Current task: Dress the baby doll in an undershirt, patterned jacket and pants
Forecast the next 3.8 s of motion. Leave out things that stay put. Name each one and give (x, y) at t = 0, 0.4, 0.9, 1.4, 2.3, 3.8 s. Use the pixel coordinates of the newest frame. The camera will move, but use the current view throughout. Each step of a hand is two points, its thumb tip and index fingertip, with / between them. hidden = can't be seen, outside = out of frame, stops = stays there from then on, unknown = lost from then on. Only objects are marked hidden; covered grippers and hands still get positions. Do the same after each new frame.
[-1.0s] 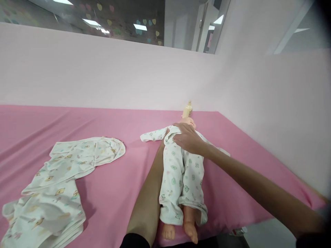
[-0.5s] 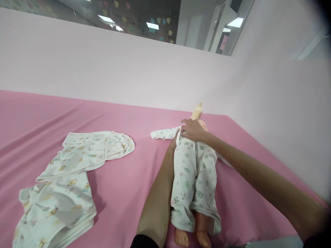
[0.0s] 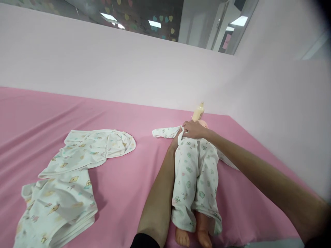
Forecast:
baby doll: (195, 155) (195, 155) (196, 154) (208, 161) stops
white green-patterned baby jacket: (186, 134) (187, 134) (193, 134) (193, 135) (204, 142) (202, 146)
left hand: (182, 126)/(194, 132) (182, 127)/(193, 130) (184, 127)/(191, 131) (189, 134)/(181, 138) (186, 150)/(180, 154) (173, 157)/(176, 151)
right hand: (183, 134)/(186, 136) (184, 128)/(185, 131) (193, 134)/(194, 133) (194, 126)/(194, 130) (219, 159)/(212, 155) (222, 169)/(225, 171)

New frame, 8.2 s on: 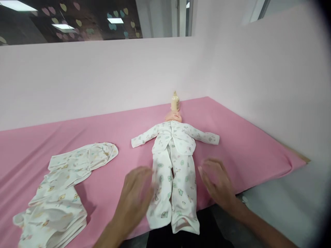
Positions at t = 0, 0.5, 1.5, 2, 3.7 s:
left hand: (151, 182)/(154, 173) (169, 143)/(169, 132) (167, 125)/(170, 128) (171, 124)/(172, 122) (170, 125)/(172, 123)
right hand: (203, 172)/(202, 166) (176, 129)/(177, 122) unknown

